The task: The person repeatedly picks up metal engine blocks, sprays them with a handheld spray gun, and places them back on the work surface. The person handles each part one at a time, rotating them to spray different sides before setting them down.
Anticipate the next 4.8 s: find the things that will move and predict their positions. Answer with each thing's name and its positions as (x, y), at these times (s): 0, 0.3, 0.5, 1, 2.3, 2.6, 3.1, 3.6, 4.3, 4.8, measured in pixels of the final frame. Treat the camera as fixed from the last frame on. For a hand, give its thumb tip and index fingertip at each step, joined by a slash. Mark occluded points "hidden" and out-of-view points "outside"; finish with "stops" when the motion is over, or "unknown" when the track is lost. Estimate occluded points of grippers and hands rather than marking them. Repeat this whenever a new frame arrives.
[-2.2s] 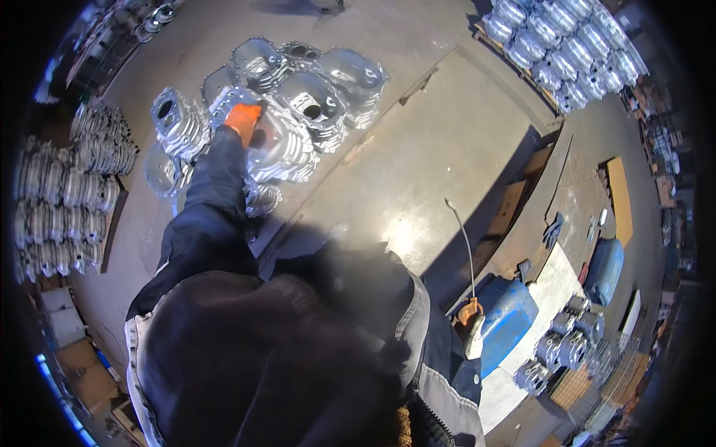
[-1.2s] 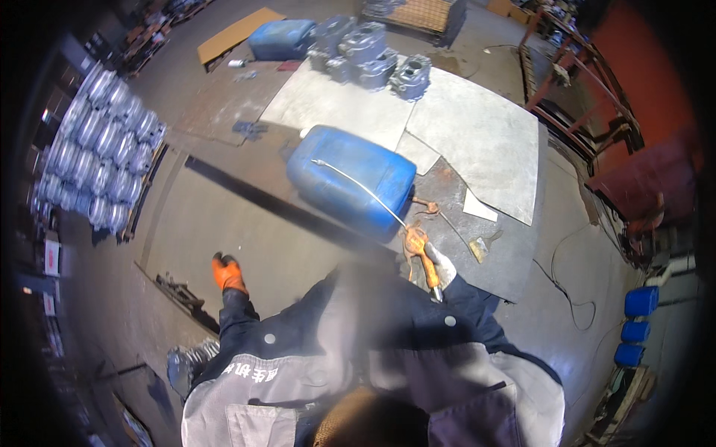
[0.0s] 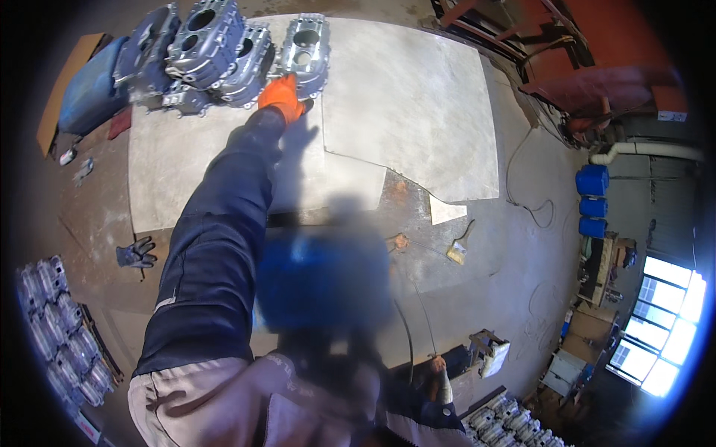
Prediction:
orange spray gun with long nozzle: (437, 365) (445, 389) (439, 395) (441, 378) (427, 313) (423, 366) (484, 339) (475, 324) (465, 312) (468, 313)
silver metal engine block: (302, 56) (304, 51) (304, 55) (265, 165) (305, 263) (310, 258) (308, 269) (295, 260) stops
left hand: (307, 102)/(291, 83) (313, 85)/(309, 61) (310, 91)/(304, 67) (288, 184)/(281, 164) (347, 303)/(330, 285) (344, 300)/(327, 282) (349, 304)/(326, 286) (325, 295)/(309, 275) stops
right hand: (445, 366)/(431, 361) (452, 393)/(436, 388) (449, 398)/(433, 393) (448, 385)/(434, 379) (440, 329)/(427, 308) (444, 367)/(433, 356) (492, 351)/(478, 341) (490, 318)/(471, 318) (477, 306)/(459, 312) (479, 309)/(460, 311)

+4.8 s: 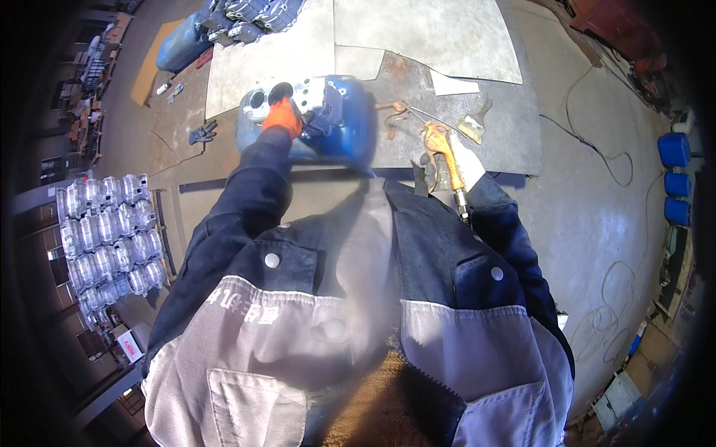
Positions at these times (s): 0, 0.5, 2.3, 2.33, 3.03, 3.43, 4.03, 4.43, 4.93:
orange spray gun with long nozzle: (436, 140) (435, 153) (407, 132) (406, 131) (416, 124) (413, 125) (410, 123) (409, 127) (414, 129)
left hand: (297, 119)/(287, 103) (298, 106)/(289, 101) (270, 147)/(272, 133) stops
right hand: (448, 133)/(427, 138) (449, 145)/(426, 149) (420, 126)/(404, 129) (419, 123)/(402, 128) (425, 125)/(413, 125) (423, 122)/(412, 130) (425, 116)/(405, 120) (416, 125)/(401, 129) (419, 123)/(408, 127)

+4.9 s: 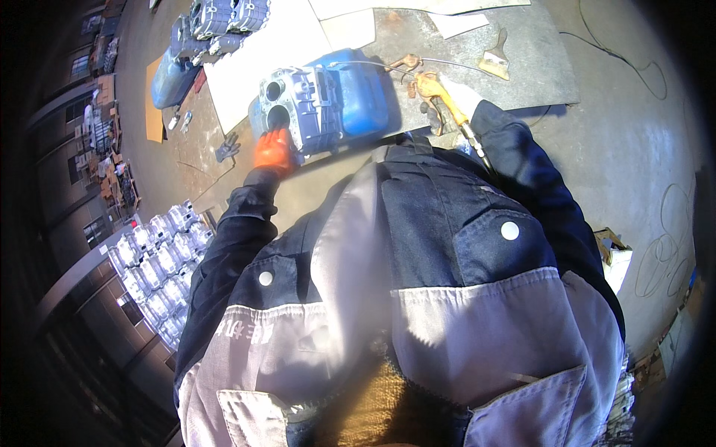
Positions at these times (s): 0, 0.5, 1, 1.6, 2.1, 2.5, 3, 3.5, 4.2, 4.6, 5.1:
orange spray gun with long nozzle: (430, 86) (432, 93) (431, 103) (433, 102) (434, 104) (441, 113) (435, 114) (440, 115) (435, 111) (428, 99) (470, 122)
left hand: (292, 151)/(285, 135) (292, 149)/(285, 136) (290, 148)/(285, 136) (290, 150)/(284, 133) (292, 153)/(284, 134) (290, 150)/(285, 135) (291, 149)/(285, 132) (291, 149)/(283, 131) (292, 151)/(283, 131) (291, 149)/(284, 139) (302, 114)/(285, 99)
right hand: (433, 79)/(423, 85) (436, 81)/(420, 86) (436, 95)/(421, 99) (437, 94)/(420, 97) (438, 97)/(416, 100) (443, 108)/(424, 112) (443, 103)/(426, 108) (448, 101)/(427, 106) (443, 98)/(423, 105) (437, 86)/(418, 97) (468, 123)/(454, 119)

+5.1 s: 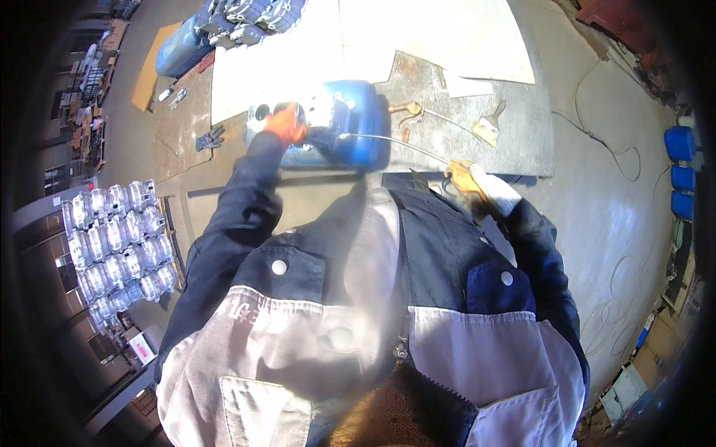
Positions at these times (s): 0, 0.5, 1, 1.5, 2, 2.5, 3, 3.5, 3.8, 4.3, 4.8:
orange spray gun with long nozzle: (461, 177) (429, 117) (433, 111) (347, 90) (448, 118) (444, 143) (444, 144) (441, 143) (446, 146) stops
silver metal engine block: (294, 118) (302, 116) (281, 102) (285, 106) (278, 114) (281, 115) stops
left hand: (306, 128)/(294, 109) (298, 137)/(295, 136) (294, 107)/(295, 92) (337, 113)/(335, 109) (320, 122)/(322, 113) (306, 137)/(310, 133) stops
right hand: (460, 177)/(447, 171) (434, 115)/(415, 105) (444, 107)/(421, 102) (356, 87)/(369, 100) (460, 116)/(449, 129) (455, 131)/(436, 135) (456, 134)/(436, 138) (456, 138)/(437, 143) (459, 144)/(440, 141) (457, 143)/(437, 141) (462, 138)/(442, 141)

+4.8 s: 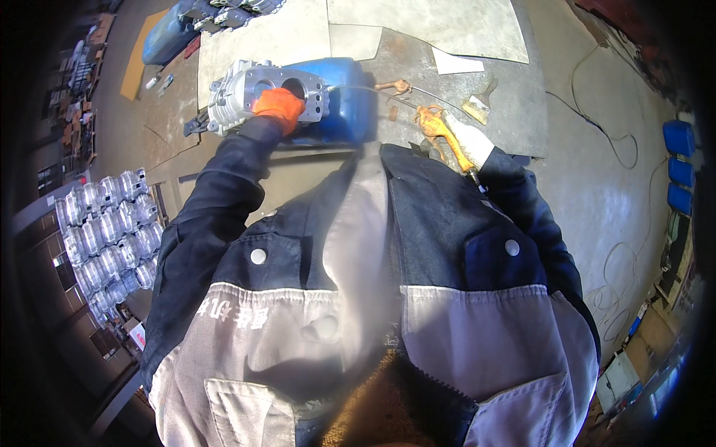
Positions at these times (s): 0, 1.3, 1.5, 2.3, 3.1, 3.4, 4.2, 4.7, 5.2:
orange spray gun with long nozzle: (432, 123) (437, 128) (434, 128) (436, 131) (441, 106) (368, 126) (393, 120) (394, 121) (395, 107)
left hand: (286, 116)/(291, 111) (286, 118)/(291, 110) (287, 118)/(290, 109) (289, 119)/(289, 108) (254, 94)/(255, 81) (244, 113)/(245, 111) (260, 104)/(246, 103) (262, 103)/(249, 103) (262, 102)/(254, 98)
right hand: (447, 115)/(427, 118) (453, 118)/(432, 120) (440, 142)/(428, 124) (446, 126)/(429, 120) (459, 101)/(437, 98) (374, 123)/(378, 133) (407, 123)/(399, 124) (402, 119)/(397, 126) (400, 105)/(413, 123)

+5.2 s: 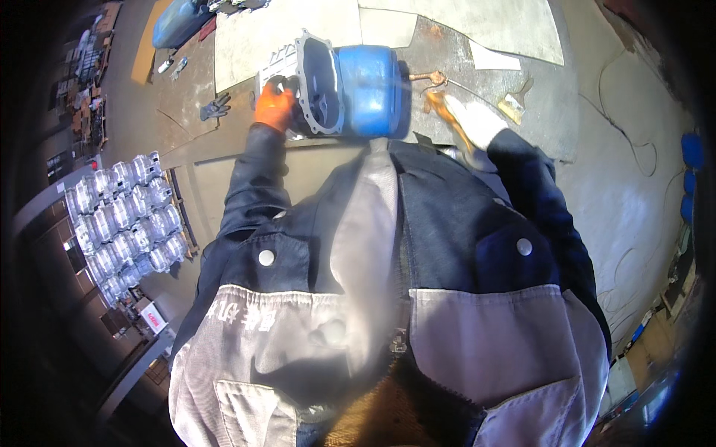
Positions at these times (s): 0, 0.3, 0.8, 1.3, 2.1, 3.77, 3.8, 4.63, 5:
orange spray gun with long nozzle: (439, 106) (424, 91) (400, 95) (399, 103) (509, 118) (252, 239) (254, 237) (369, 145) (415, 144)
silver metal engine block: (301, 85) (295, 90) (269, 107) (272, 108) (319, 77) hidden hidden hidden hidden
left hand: (292, 90)/(282, 85) (302, 104)/(282, 86) (248, 129)/(240, 122) (249, 130)/(239, 123) (289, 85)/(299, 90) (313, 359)/(311, 359) (309, 359)/(307, 360) (223, 170)/(216, 165) (217, 34)/(211, 29)
right hand: (447, 106)/(455, 123) (435, 108)/(428, 86) (407, 84)/(396, 93) (405, 98)/(412, 117) (510, 102)/(508, 117) (237, 242)/(252, 232) (240, 240)/(255, 230) (374, 147)/(360, 142) (417, 162)/(405, 152)

